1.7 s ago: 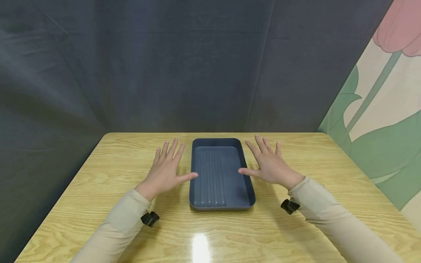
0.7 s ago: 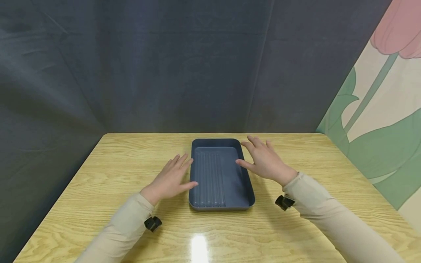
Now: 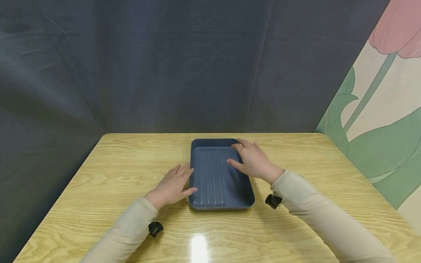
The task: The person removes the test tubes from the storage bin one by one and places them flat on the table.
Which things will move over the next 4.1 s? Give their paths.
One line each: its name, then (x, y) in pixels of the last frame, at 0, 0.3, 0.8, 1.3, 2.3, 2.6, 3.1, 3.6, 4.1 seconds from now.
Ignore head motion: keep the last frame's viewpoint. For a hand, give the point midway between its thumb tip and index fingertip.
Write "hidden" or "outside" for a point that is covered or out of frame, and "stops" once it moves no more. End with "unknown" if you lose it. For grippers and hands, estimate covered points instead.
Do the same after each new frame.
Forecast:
right hand: (235, 154) (232, 154) (228, 153) (225, 153) (223, 159) (226, 167) stops

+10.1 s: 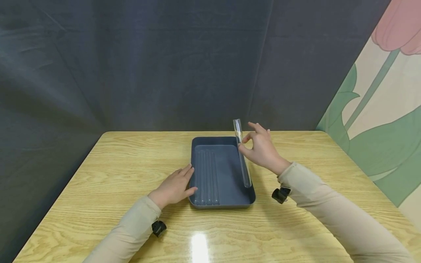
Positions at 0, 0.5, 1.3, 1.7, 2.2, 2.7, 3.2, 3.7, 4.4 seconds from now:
clear glass test tube: (242, 153) (248, 153) (255, 156) (256, 160) (258, 162) (259, 165) (259, 166) stops
right hand: (248, 146) (255, 146) (261, 149) (263, 152) (264, 155) (265, 157) stops

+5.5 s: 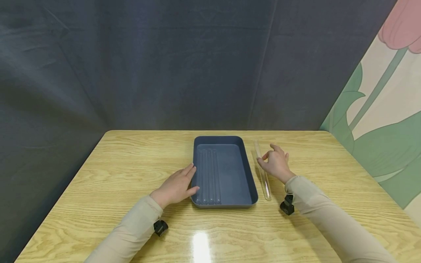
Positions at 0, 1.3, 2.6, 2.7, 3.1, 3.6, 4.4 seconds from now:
right hand: (266, 161) (265, 165) (264, 167) (264, 166) (264, 163) (264, 161) (259, 155)

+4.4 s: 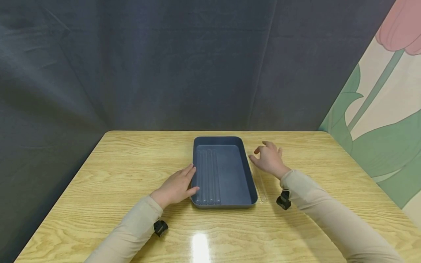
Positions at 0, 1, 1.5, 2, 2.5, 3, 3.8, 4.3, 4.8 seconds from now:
right hand: (258, 156) (245, 156) (237, 157) (233, 156) (227, 157) (223, 157) (220, 163) (221, 167) (221, 168)

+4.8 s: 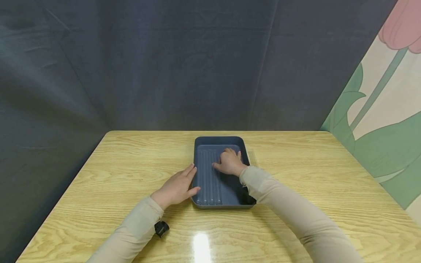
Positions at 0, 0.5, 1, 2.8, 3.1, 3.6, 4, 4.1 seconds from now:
clear glass test tube: (218, 177) (218, 176) (219, 175) (221, 164) (222, 164) (225, 162) (228, 161) (228, 160)
right hand: (222, 168) (223, 167) (222, 165) (225, 154) (226, 153) (229, 152) (232, 151) (232, 151)

